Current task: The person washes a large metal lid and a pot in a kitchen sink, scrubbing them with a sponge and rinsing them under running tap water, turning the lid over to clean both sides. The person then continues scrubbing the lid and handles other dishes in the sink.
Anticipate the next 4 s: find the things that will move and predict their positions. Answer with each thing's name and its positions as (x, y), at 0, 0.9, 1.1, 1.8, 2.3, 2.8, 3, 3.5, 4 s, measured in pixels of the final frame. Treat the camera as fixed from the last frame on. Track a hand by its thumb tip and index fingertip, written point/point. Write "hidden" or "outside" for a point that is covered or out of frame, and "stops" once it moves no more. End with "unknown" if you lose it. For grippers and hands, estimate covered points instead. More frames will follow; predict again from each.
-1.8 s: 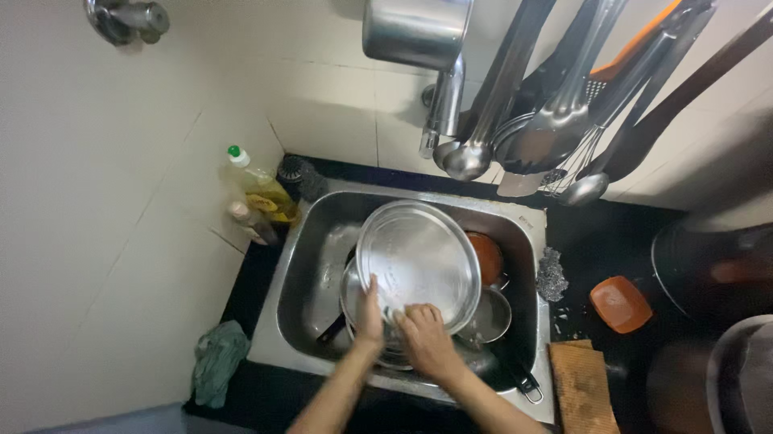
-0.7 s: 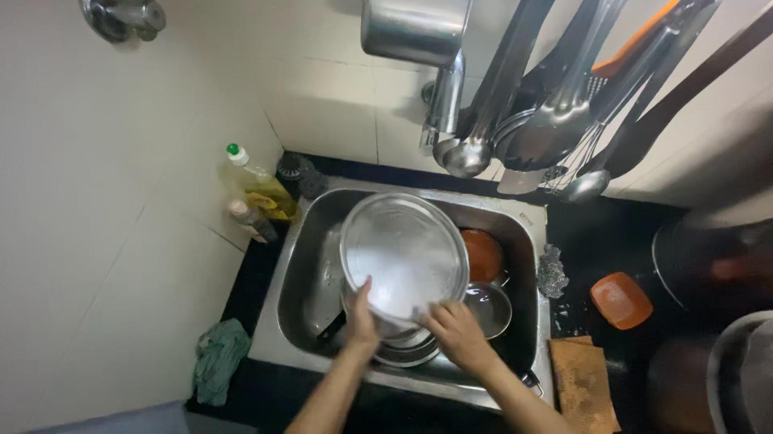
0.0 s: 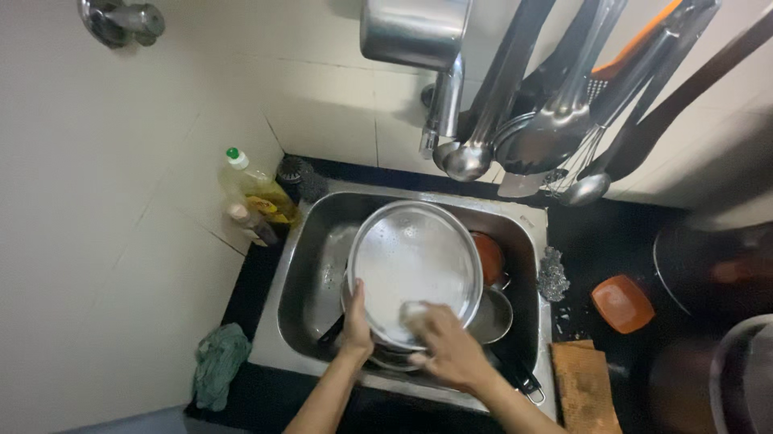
large round steel lid: (414, 274) (435, 272) (427, 276) (422, 293) (424, 291) (413, 298) (416, 292) (420, 290) (429, 291)
yellow sponge: (413, 315) (395, 309) (463, 274) (464, 311) (620, 281) (618, 283) (498, 292) (467, 266) (480, 271)
left hand: (362, 283)/(370, 273) (368, 277)/(381, 265) (367, 277)/(380, 268) (393, 288)/(380, 257) (410, 307)/(406, 296) (388, 287)/(394, 291) (374, 263)/(390, 270) (367, 274)/(398, 268) (383, 275)/(411, 274)
right hand: (405, 351)/(412, 313) (402, 348)/(393, 307) (444, 312)/(433, 292) (456, 334)/(456, 321) (615, 277)/(621, 273) (613, 278)/(609, 280) (504, 303)/(497, 292) (452, 282)/(465, 250) (475, 273)/(474, 253)

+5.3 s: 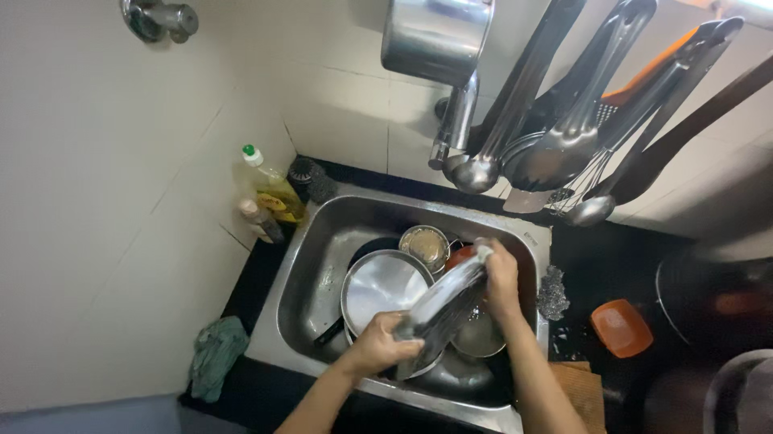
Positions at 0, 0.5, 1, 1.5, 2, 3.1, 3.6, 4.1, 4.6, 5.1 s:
large round steel lid: (441, 307) (427, 322) (413, 317) (409, 314) (401, 311) (421, 302) (429, 305) (426, 311) (421, 311) (423, 318)
yellow sponge: (484, 251) (472, 265) (444, 276) (417, 288) (398, 292) (462, 247) (467, 253) (471, 265) (427, 255) (435, 269)
left hand: (421, 338)/(427, 323) (424, 339)/(422, 322) (419, 336)/(417, 324) (411, 338)/(408, 330) (402, 325)/(402, 319) (405, 328)/(404, 313) (421, 331)/(421, 314) (403, 332)/(405, 320) (378, 295)/(399, 295) (381, 301)/(402, 303)
right hand: (481, 250)/(467, 249) (469, 261)/(464, 250) (442, 277)/(438, 267) (424, 290)/(418, 277) (402, 300)/(399, 287) (456, 252)/(442, 243) (461, 259)/(447, 244) (478, 252)/(457, 251) (418, 273)/(419, 248) (418, 289)/(421, 261)

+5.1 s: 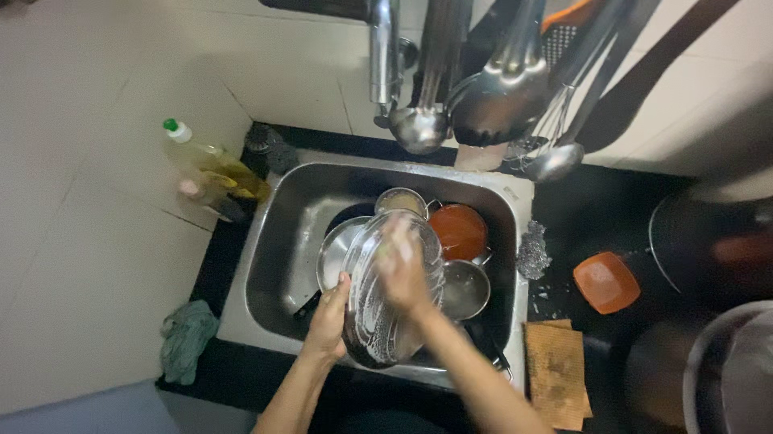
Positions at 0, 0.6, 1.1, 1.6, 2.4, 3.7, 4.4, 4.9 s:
large round steel lid: (391, 289) (380, 278) (362, 294) (362, 248) (370, 229) (390, 235) (390, 252) (388, 246)
yellow sponge: (394, 239) (537, 293) (544, 302) stops
chrome tap handle: (384, 115) (384, 115) (384, 115) (384, 88) (394, 102) stops
left hand: (344, 276)/(370, 275) (346, 280)/(360, 288) (371, 276)/(365, 284) (390, 93)/(368, 115) (390, 107)/(385, 127) (400, 259)/(403, 228) (407, 270)/(402, 231) (404, 271)/(405, 250)
right hand: (383, 260)/(386, 229) (524, 287)/(539, 274) (386, 260)/(393, 260) (364, 224)/(369, 220) (371, 206)/(378, 206) (407, 200)/(409, 200) (418, 232)/(426, 228) (410, 210)/(402, 198)

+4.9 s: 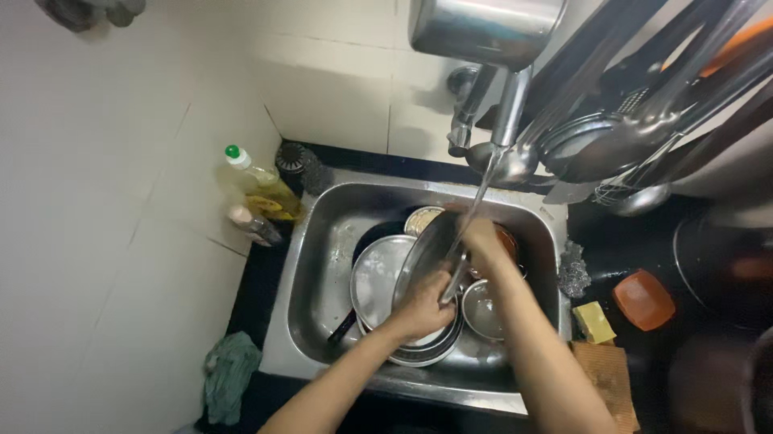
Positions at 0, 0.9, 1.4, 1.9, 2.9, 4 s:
large round steel lid: (431, 268) (431, 280) (427, 283) (436, 284) (458, 289) (452, 297)
left hand: (454, 294)/(454, 273) (453, 297)/(444, 264) (447, 298)/(440, 257) (429, 297)/(416, 254) (401, 257)/(410, 260) (423, 281)/(420, 250)
right hand: (449, 231)/(439, 218) (440, 231)/(434, 221) (439, 225)/(431, 215) (440, 229)/(438, 224) (511, 287)/(505, 273) (451, 224)/(449, 215)

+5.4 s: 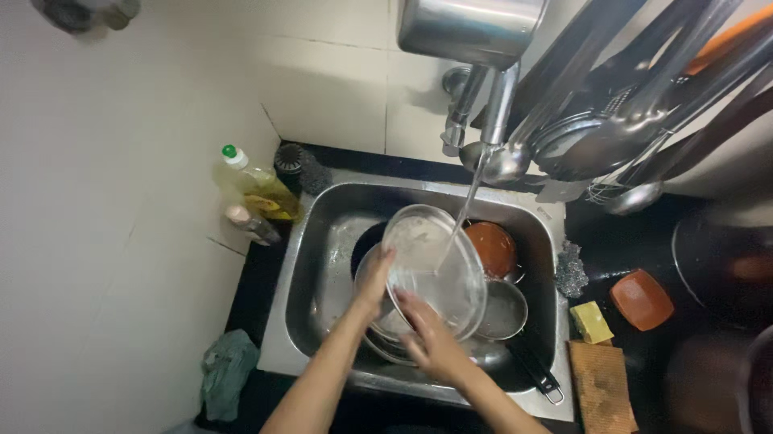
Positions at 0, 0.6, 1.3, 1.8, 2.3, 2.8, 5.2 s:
large round steel lid: (435, 275) (431, 282) (438, 288) (464, 300) (429, 302) (454, 303) hidden
round rimmed steel plate: (386, 301) (386, 301) (386, 301) (386, 301) (386, 301) (386, 301) (410, 287)
left hand: (396, 248)/(400, 243) (386, 241)/(380, 233) (389, 255)/(390, 242) (412, 264)/(413, 246) (404, 225)/(385, 200) (440, 165)/(457, 128) (363, 292)/(358, 283)
right hand: (403, 336)/(401, 300) (463, 305)/(468, 293) (419, 356)/(413, 331) (409, 285)/(420, 254) (452, 360)/(458, 341) (491, 347)/(497, 335) (720, 407)/(731, 384)

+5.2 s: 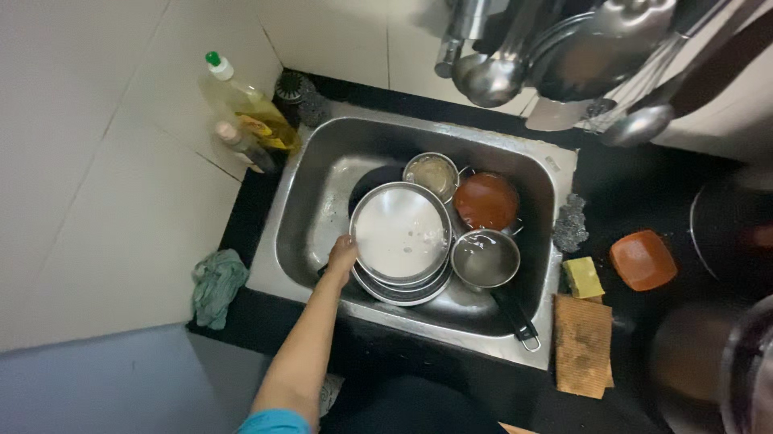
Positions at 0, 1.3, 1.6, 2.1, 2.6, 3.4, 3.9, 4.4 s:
round rimmed steel plate: (400, 231) (419, 188) (445, 194) (438, 192) (444, 213) (441, 232) (453, 239) (450, 242)
yellow sponge: (583, 277) (573, 265) (630, 249) (625, 241) (397, 228) (469, 218) (467, 207) (455, 205)
left hand: (358, 239)/(355, 231) (373, 229)/(378, 226) (375, 235)/(378, 233) (369, 216)/(371, 206) (362, 206)/(357, 193) (372, 205)/(368, 195) (378, 207)/(375, 197) (374, 200)/(372, 187)
right hand: (706, 374)/(723, 353) (564, 276)/(583, 258) (617, 250)/(637, 241) (611, 234)/(619, 237) (399, 263)/(394, 233) (438, 253)/(456, 216) (430, 246)/(451, 209) (420, 252)/(441, 212)

